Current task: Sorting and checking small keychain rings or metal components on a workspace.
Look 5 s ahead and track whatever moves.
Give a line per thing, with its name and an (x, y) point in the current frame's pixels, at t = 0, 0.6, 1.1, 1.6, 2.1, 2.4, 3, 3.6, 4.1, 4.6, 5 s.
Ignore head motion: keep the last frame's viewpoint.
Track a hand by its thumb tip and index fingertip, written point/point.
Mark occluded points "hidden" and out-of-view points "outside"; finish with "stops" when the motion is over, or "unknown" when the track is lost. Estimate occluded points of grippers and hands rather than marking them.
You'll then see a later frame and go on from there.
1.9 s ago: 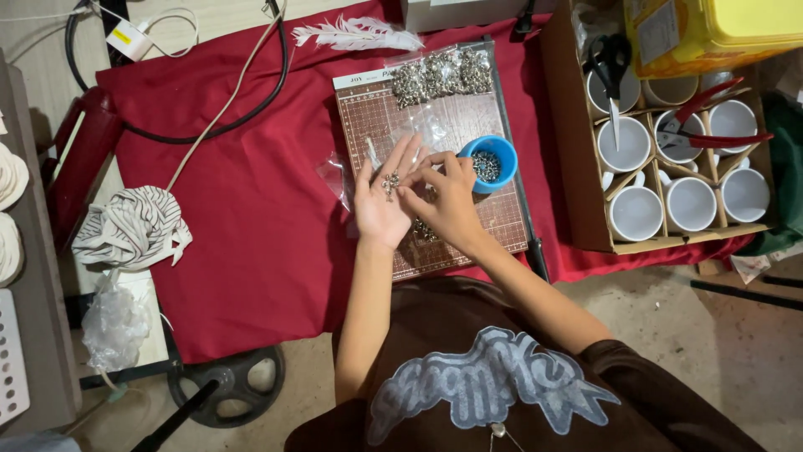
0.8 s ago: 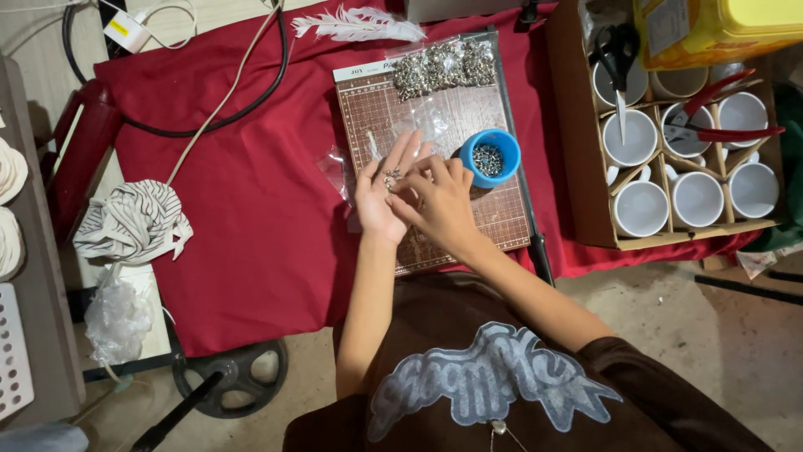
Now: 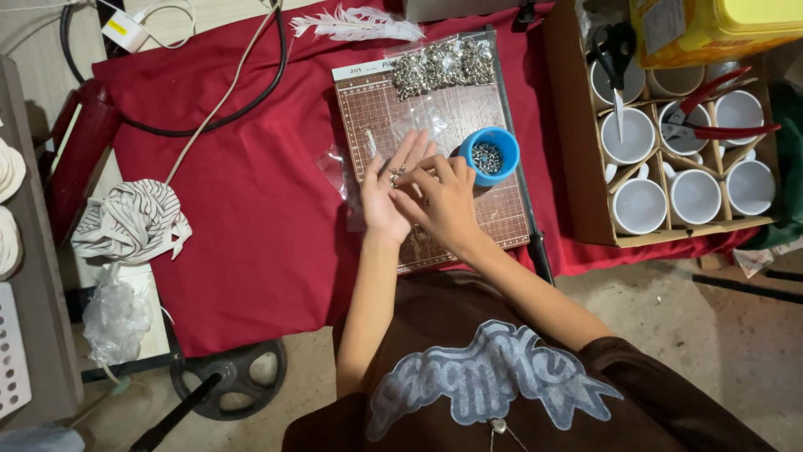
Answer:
small handful of silver metal pieces: (397, 175) (389, 173) (393, 174) (398, 174) (398, 175) (398, 175) (407, 175) (364, 174) (342, 177) hidden hidden
left hand: (378, 153)/(414, 132) (367, 152)/(403, 129) (383, 153)/(421, 132) (386, 154)/(414, 134) (389, 151)/(429, 138) (374, 152)/(410, 133) (385, 153)/(422, 136) (349, 155)/(371, 132) (323, 160)/(347, 137) (440, 125)/(467, 128) (519, 134)/(509, 157)
right hand: (395, 196)/(403, 184) (427, 208)/(435, 200) (401, 187)/(403, 174) (426, 204)/(430, 192) (410, 181)/(418, 172) (432, 214)/(442, 206) (409, 189)/(417, 180) (444, 216)/(446, 196) (422, 222)/(410, 199) (504, 212)/(496, 206) (502, 210)/(495, 205)

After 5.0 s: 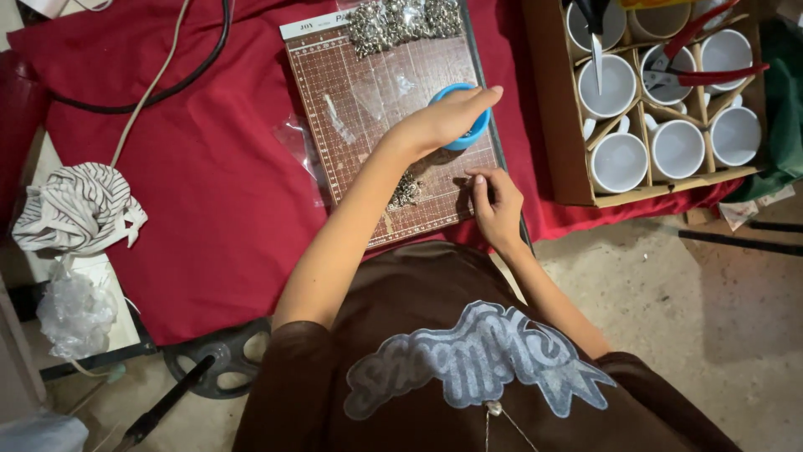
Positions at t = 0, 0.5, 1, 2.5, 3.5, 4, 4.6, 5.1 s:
pile of small silver metal pieces: (403, 190) (389, 176) (387, 175) (368, 179) (373, 168) (372, 165) (403, 166) (403, 166)
left hand: (495, 91)/(487, 117) (353, 118)/(349, 89) (333, 152)/(315, 125) (311, 199)/(302, 168) (391, 198)/(359, 160) (395, 181)/(353, 148) (411, 186)/(344, 143) (414, 173)/(346, 133)
right hand: (480, 177)/(473, 171) (383, 181)/(387, 137) (422, 159)/(412, 136) (357, 201)/(348, 151) (379, 211)/(390, 154) (379, 204)/(379, 136) (450, 144)/(471, 106) (453, 150)/(467, 118)

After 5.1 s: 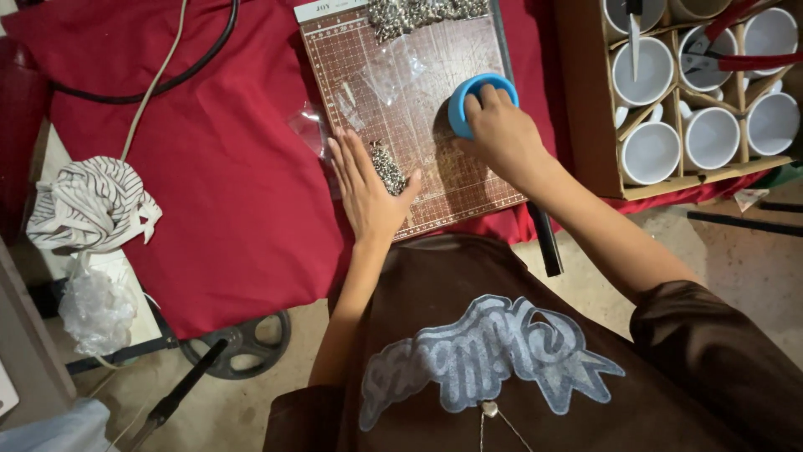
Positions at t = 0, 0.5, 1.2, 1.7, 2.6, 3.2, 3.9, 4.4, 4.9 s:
left hand: (417, 171)/(345, 131) (412, 176)/(349, 137) (300, 330)/(278, 315) (303, 281)/(295, 257) (327, 248)/(345, 240) (318, 230)/(352, 235) (301, 236)/(337, 246) (303, 237)/(333, 247) (427, 96)/(451, 85)
right hand: (458, 146)/(474, 111) (464, 150)/(479, 118) (491, 111)/(460, 105) (451, 81)/(449, 80) (504, 75)/(501, 76) (510, 73)/(503, 67) (504, 77)/(501, 75) (508, 68)/(502, 59) (514, 68)/(502, 58)

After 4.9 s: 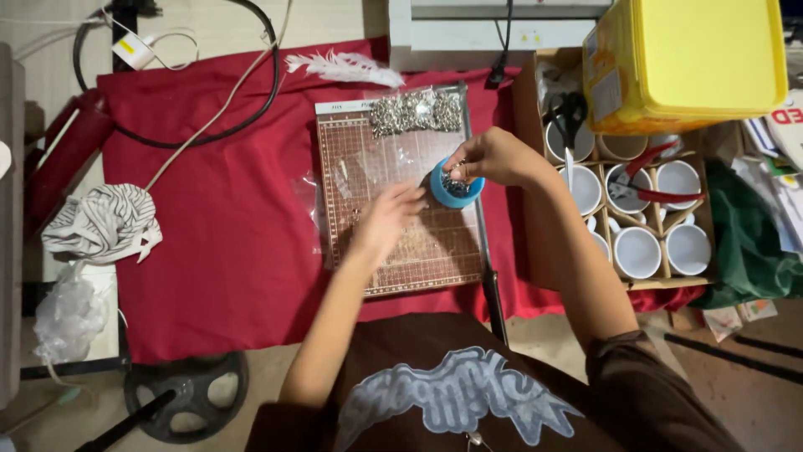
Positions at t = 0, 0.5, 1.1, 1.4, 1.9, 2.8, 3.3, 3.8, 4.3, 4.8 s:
handful of silver metal pieces: (458, 175) (431, 185) (407, 197) (395, 204) (378, 210) (398, 216) (378, 218) (389, 217) (384, 218) (391, 217)
left hand: (393, 187)/(414, 183) (428, 156)/(446, 157) (403, 170)/(422, 172) (393, 173)/(422, 159) (381, 184)/(390, 161) (395, 191)/(421, 172) (373, 191)/(393, 170) (378, 195)/(407, 175) (357, 192)/(400, 175) (366, 191)/(409, 175)
right hand: (457, 175)/(450, 168) (442, 195)/(423, 176) (428, 189)/(418, 172) (406, 215)/(408, 201) (430, 243)/(428, 232) (403, 229)/(409, 217) (433, 246)/(438, 239) (391, 240)/(398, 229) (427, 247)/(432, 231) (396, 234)/(397, 225)

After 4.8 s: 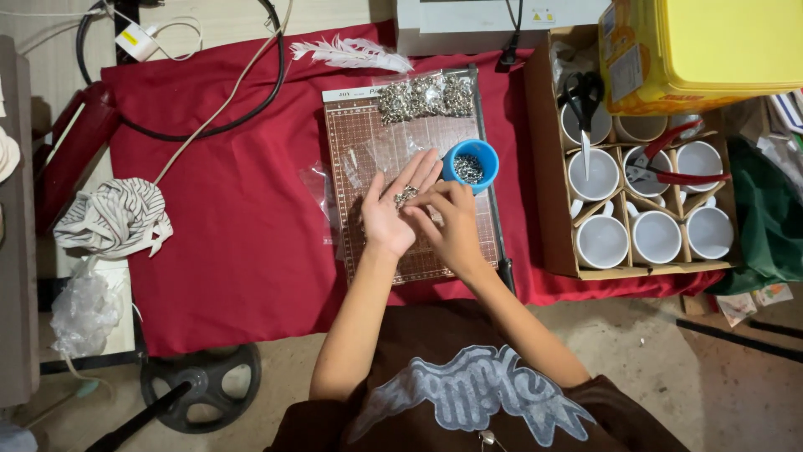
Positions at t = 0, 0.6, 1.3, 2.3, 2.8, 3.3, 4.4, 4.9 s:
right hand: (411, 213)/(413, 204) (423, 219)/(428, 208) (444, 233)/(449, 229) (457, 225)/(461, 214) (417, 224)/(424, 215) (447, 229)/(451, 222) (414, 216)/(423, 206) (441, 229)/(447, 222)

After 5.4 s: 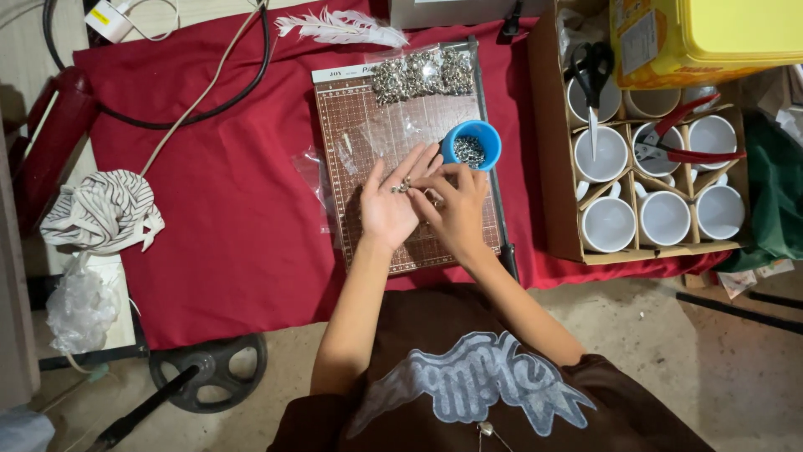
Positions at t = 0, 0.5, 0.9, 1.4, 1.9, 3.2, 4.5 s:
right hand: (414, 193)/(418, 183) (450, 219)/(455, 214) (465, 211)/(470, 208) (422, 199)/(427, 181) (452, 222)/(453, 216) (408, 196)/(413, 186) (444, 216)/(446, 209)

